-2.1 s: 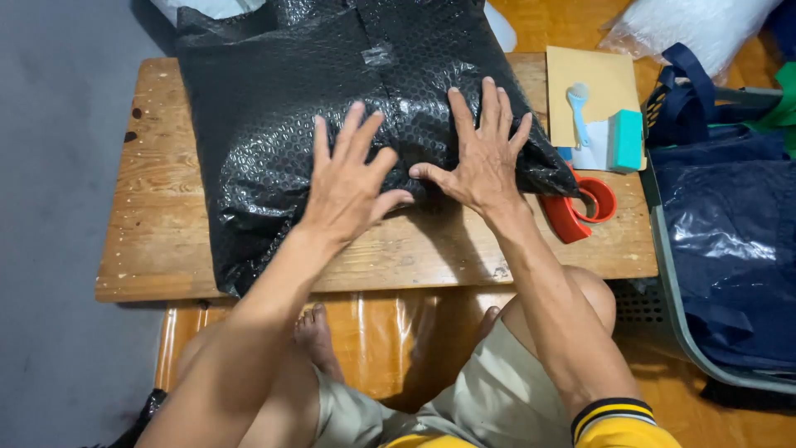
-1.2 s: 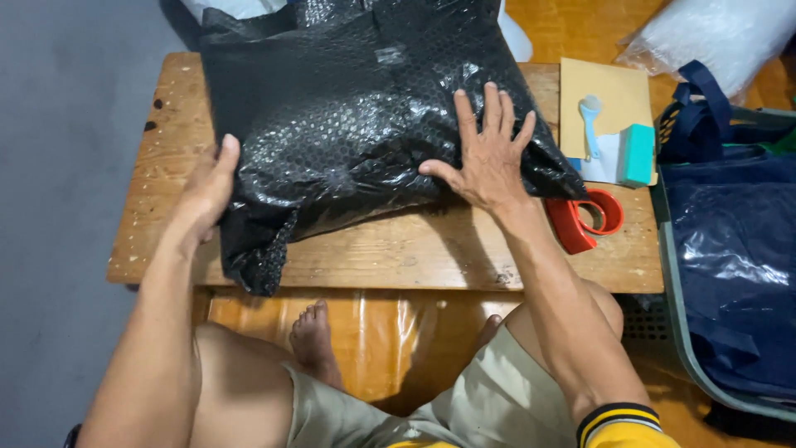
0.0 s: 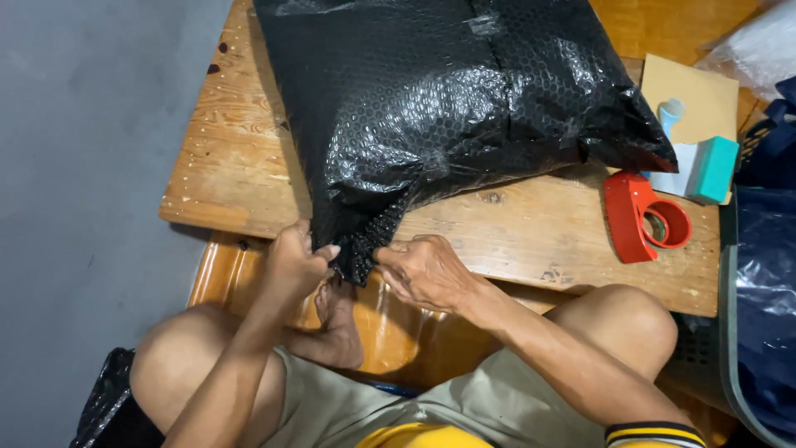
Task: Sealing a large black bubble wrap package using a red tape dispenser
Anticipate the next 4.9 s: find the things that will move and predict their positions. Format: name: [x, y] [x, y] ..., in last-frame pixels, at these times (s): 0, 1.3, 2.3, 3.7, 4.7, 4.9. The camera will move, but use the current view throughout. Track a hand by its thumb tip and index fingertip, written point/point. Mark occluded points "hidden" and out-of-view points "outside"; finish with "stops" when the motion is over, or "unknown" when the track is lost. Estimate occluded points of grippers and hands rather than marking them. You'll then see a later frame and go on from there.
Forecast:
black bubble wrap package: [442, 93] [441, 94] [441, 89] [458, 105] [437, 103] [445, 106]
left hand: [338, 248]/[329, 241] [303, 258]/[327, 240] [314, 247]/[305, 243] [337, 272]/[328, 252] [317, 272]/[302, 263] [323, 273]/[308, 264]
right hand: [386, 269]/[388, 268] [323, 245]/[318, 240] [341, 250]/[340, 246] [383, 276]/[389, 260] [746, 354]/[714, 344] [744, 344]/[725, 342]

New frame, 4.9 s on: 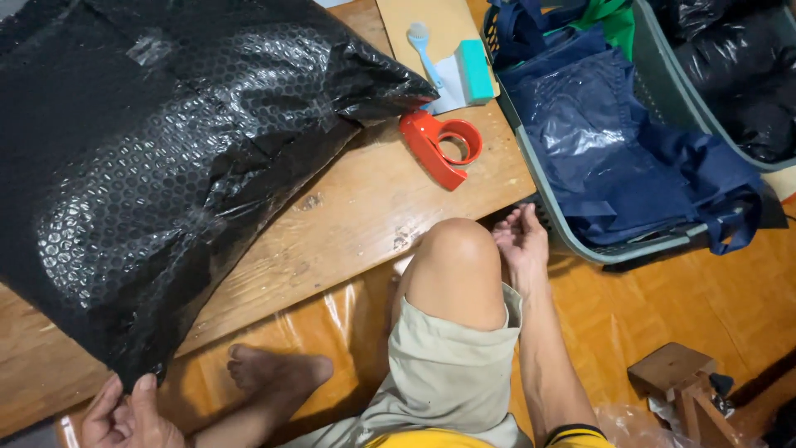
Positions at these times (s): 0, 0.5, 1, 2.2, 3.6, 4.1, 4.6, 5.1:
black bubble wrap package: [168, 139] [161, 144] [95, 165] [15, 183] [47, 165] [35, 170] [64, 186] [95, 175]
left hand: [143, 388]/[114, 394] [161, 377]/[139, 377] [130, 387]/[104, 384] [138, 375]/[135, 363] [188, 375]/[161, 386] [197, 376]/[176, 385] [163, 402]/[130, 399] [139, 386]/[143, 378]
right hand: [534, 204]/[523, 210] [547, 206]/[550, 205] [142, 390]/[143, 379] [75, 404]/[89, 390] [142, 375]/[114, 355] [170, 388]/[183, 359] [177, 380]/[182, 353] [171, 374]/[202, 348]

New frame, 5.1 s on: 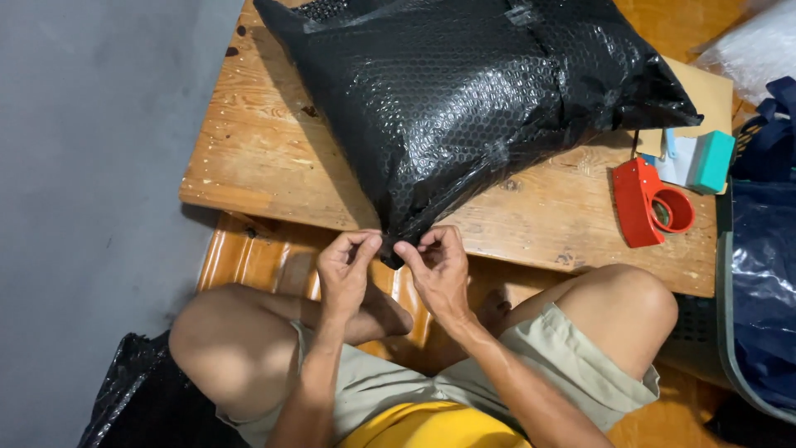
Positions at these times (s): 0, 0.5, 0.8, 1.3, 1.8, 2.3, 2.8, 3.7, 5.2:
black bubble wrap package: [466, 90] [464, 91] [466, 94] [463, 95] [461, 90] [458, 89] [462, 97] [464, 102] [426, 77]
left hand: [378, 241]/[379, 239] [381, 237]/[380, 235] [385, 239]/[376, 237] [386, 245]/[391, 247] [401, 243]/[385, 224] [392, 236]/[377, 224] [399, 256]/[380, 246] [393, 272]/[380, 261] [505, 207]/[519, 193]
right hand: [398, 248]/[420, 246] [395, 254]/[415, 253] [395, 259]/[413, 254] [400, 259]/[413, 253] [409, 264]/[414, 255] [412, 264]/[417, 258] [426, 265]/[428, 260] [422, 264]/[429, 254] [584, 213]/[606, 203]

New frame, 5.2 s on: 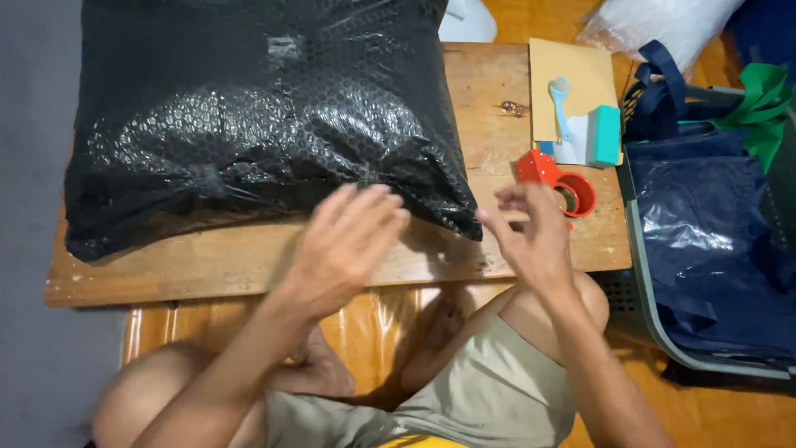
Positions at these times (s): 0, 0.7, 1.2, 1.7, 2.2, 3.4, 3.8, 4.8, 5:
black bubble wrap package: [261, 112] [254, 118] [255, 119] [261, 118] [249, 124] stops
red tape dispenser: [560, 185] [560, 185] [560, 185] [548, 188] [545, 257] [476, 293] [477, 296] [488, 302] [492, 300]
left hand: [391, 232]/[402, 214] [429, 209]/[433, 210] [455, 202]/[446, 199] [469, 199]/[470, 190] [454, 189]/[468, 200] [471, 237]/[458, 204] [472, 236]/[460, 203] [490, 272]/[511, 251] [496, 272]/[519, 253]
right hand: [480, 212]/[500, 196] [445, 219]/[471, 185] [456, 225]/[465, 230] [521, 203]/[551, 199] [542, 273]/[536, 267] [451, 331]/[465, 295] [454, 332]/[467, 304] [466, 315]/[473, 305] [468, 309]/[477, 305]

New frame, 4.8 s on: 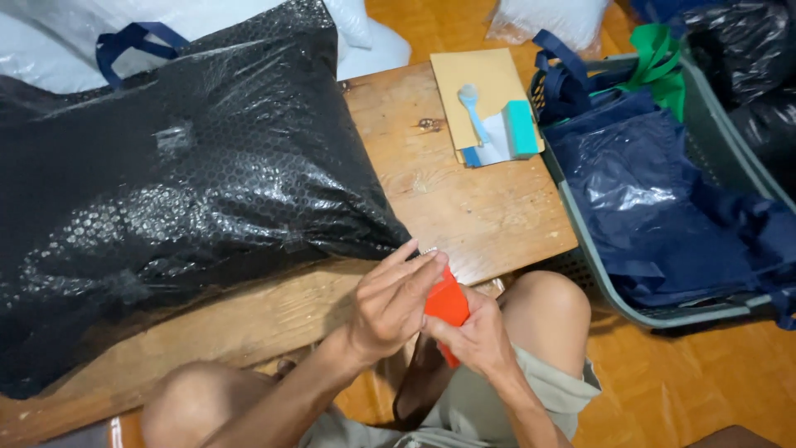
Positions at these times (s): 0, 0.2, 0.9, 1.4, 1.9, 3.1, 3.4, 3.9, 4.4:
red tape dispenser: [446, 307] [447, 306] [498, 206] [515, 184] stops
left hand: [430, 283]/[440, 260] [433, 283]/[446, 261] [476, 294]/[476, 259] [422, 253]/[425, 204] [357, 220]/[415, 195] [408, 237]/[405, 237] [402, 231]/[394, 227] [402, 223]/[403, 203] [401, 220]/[403, 202]
right hand: [430, 325]/[434, 314] [428, 320]/[435, 314] [483, 223]/[513, 215] [492, 195]/[515, 196] [487, 205]/[481, 185] [442, 238]/[445, 231] [419, 241]/[427, 229] [412, 239]/[424, 224] [408, 236]/[424, 224]

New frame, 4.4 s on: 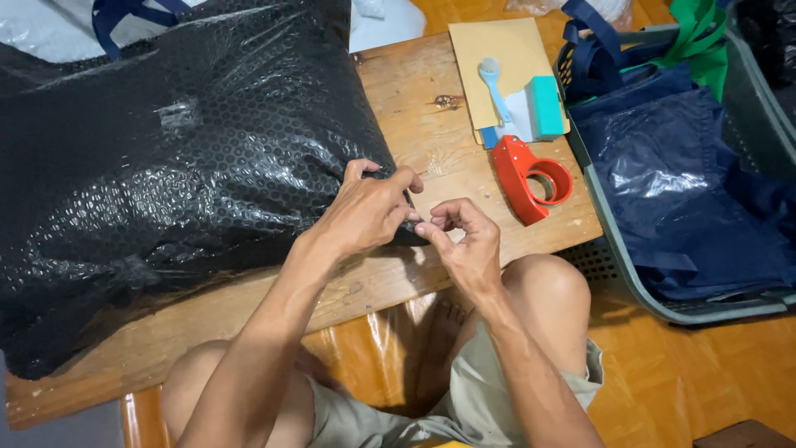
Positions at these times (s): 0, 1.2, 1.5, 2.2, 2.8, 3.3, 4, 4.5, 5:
black bubble wrap package: [174, 177] [193, 174] stops
left hand: [407, 213]/[411, 194] [419, 217]/[422, 196] [419, 212]/[419, 204] [410, 232]/[412, 231] [402, 235]/[409, 221] [400, 233]/[404, 220] [399, 220]/[398, 219] [401, 224]/[400, 201] [309, 160]/[265, 108]
right hand: [415, 229]/[432, 216] [415, 236]/[431, 226] [417, 237]/[423, 220] [415, 243]/[416, 219] [414, 245]/[428, 239] [411, 232]/[413, 222] [409, 231]/[410, 221] [406, 229]/[411, 231] [407, 236]/[419, 231]

